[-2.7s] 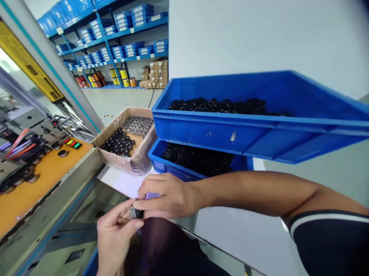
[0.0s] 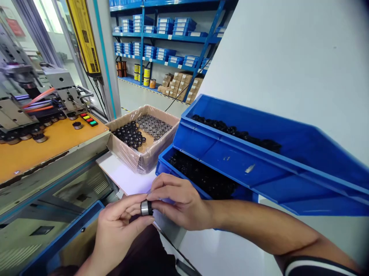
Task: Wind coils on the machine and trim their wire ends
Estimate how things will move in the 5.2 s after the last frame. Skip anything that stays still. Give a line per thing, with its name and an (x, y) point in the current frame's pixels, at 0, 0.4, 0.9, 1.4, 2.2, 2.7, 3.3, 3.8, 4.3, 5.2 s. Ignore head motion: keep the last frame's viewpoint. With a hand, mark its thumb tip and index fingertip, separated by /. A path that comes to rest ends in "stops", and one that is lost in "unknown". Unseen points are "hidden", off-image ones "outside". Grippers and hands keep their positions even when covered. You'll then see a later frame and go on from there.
silver metal stator core: (145, 208) (145, 205) (153, 209) (155, 205) hidden hidden hidden hidden hidden hidden
black plastic end cap: (150, 208) (151, 203) (153, 204) (153, 199) hidden hidden hidden hidden hidden hidden
left hand: (153, 218)/(149, 197) (152, 211)/(143, 196) (149, 213)/(148, 201) (144, 200)/(149, 184) (152, 131)/(149, 130) (143, 152)/(145, 155) (148, 155)/(145, 153) (149, 157)/(148, 154) (152, 151)/(151, 147) (148, 208)/(144, 192)
right hand: (153, 206)/(147, 204) (151, 218)/(153, 202) (163, 212)/(157, 205) (162, 208)/(156, 203) (167, 169)/(165, 170) (175, 164)/(173, 170) (188, 184)/(185, 189) (186, 186)/(185, 190) (179, 183)/(180, 187) (157, 212)/(156, 212)

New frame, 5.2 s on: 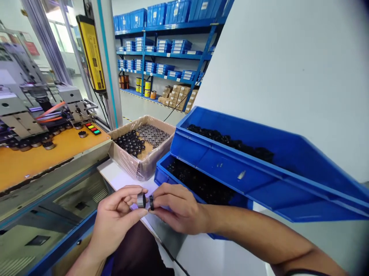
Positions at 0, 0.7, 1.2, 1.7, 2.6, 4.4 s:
silver metal stator core: (141, 201) (146, 203) (148, 206) (146, 207) (146, 205) (136, 206)
black plastic end cap: (151, 202) (154, 203) (154, 208) (152, 207) (153, 206) (133, 207)
left hand: (146, 209)/(142, 194) (153, 211)/(149, 191) (156, 218)/(154, 196) (155, 217)/(152, 196) (154, 215)/(150, 194) (144, 216)/(139, 199)
right hand: (153, 211)/(152, 211) (158, 203)/(155, 197) (156, 215)/(155, 203) (156, 214)/(154, 203) (158, 212)/(155, 202) unknown

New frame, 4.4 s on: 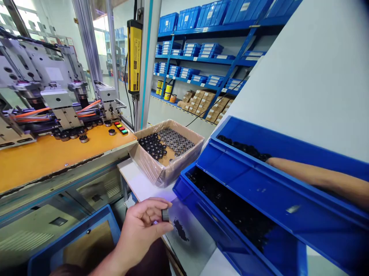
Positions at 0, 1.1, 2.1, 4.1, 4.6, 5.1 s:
silver metal stator core: (165, 215) (178, 216) (181, 216) (169, 153) hidden hidden
black plastic end cap: (162, 215) (175, 215) hidden hidden hidden hidden
black plastic end cap: hidden (192, 217) (188, 216) (169, 152) hidden hidden
left hand: (174, 228)/(168, 208) (186, 228)/(183, 206) (186, 225)/(179, 205) (169, 154)/(169, 159) (169, 158)/(168, 160) (173, 150)/(177, 151)

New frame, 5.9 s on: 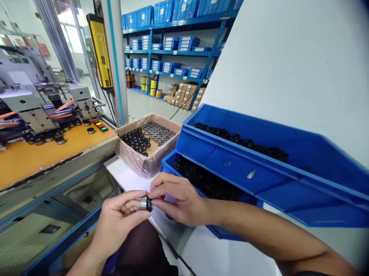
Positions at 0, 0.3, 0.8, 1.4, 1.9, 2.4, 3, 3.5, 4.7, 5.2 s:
silver metal stator core: (144, 203) (146, 206) (145, 204) (143, 204) (142, 204) (143, 205) (143, 205) (142, 205) (136, 206) (120, 204)
black plastic end cap: (149, 204) (152, 206) (150, 204) (149, 204) (148, 204) (148, 205) (148, 205) (146, 207) (133, 206) (117, 206)
left hand: (150, 213)/(147, 194) (152, 214)/(149, 195) (151, 214)/(148, 193) (150, 213)/(147, 192) (150, 212)/(147, 192) (150, 214)/(148, 193) (150, 213)/(149, 193) (151, 216)/(148, 197) (143, 217)/(133, 202) (128, 216)/(124, 199)
right hand: (152, 202)/(149, 201) (157, 207)/(150, 202) (154, 209)/(149, 200) (152, 207)/(148, 199) (151, 210)/(148, 199) (151, 209)/(148, 200) (151, 209)/(148, 199) (149, 214)/(146, 201) unknown

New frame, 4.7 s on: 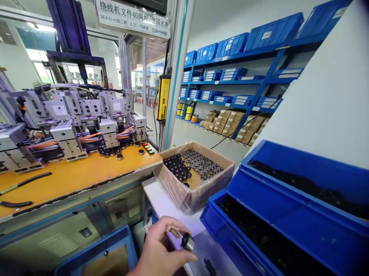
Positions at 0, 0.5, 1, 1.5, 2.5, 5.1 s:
silver metal stator core: (189, 243) (176, 233) (163, 228) (187, 250) outside (119, 166)
black plastic end cap: (185, 241) (172, 234) (158, 229) (190, 247) hidden hidden
black plastic end cap: hidden hidden hidden (196, 254) (180, 275) (118, 165)
black-handled wire cutters: (12, 192) (12, 192) (12, 192) hidden hidden outside
left hand: (199, 261)/(185, 236) (186, 253)/(179, 229) (169, 242)/(165, 222) (203, 269)/(200, 240) outside outside

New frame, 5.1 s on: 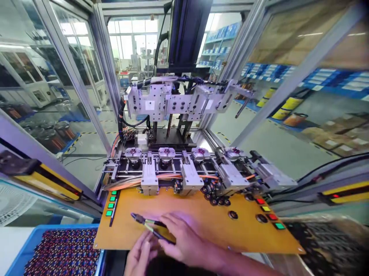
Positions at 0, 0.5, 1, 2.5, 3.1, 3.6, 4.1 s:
black-handled wire cutters: (150, 225) (166, 225) (151, 210) (144, 145) (153, 134) (179, 139) (181, 140)
left hand: (148, 239)/(153, 232) (165, 225)/(167, 217) (157, 205)/(156, 202) (146, 222)/(143, 218) (146, 222)/(144, 218) (146, 216)/(148, 215) (146, 216)/(148, 216)
right hand: (162, 240)/(153, 223) (170, 235)/(164, 240) (160, 220)/(144, 209) (136, 149)/(138, 152) (149, 140)/(155, 140) (173, 145)/(181, 144) (173, 146)/(181, 142)

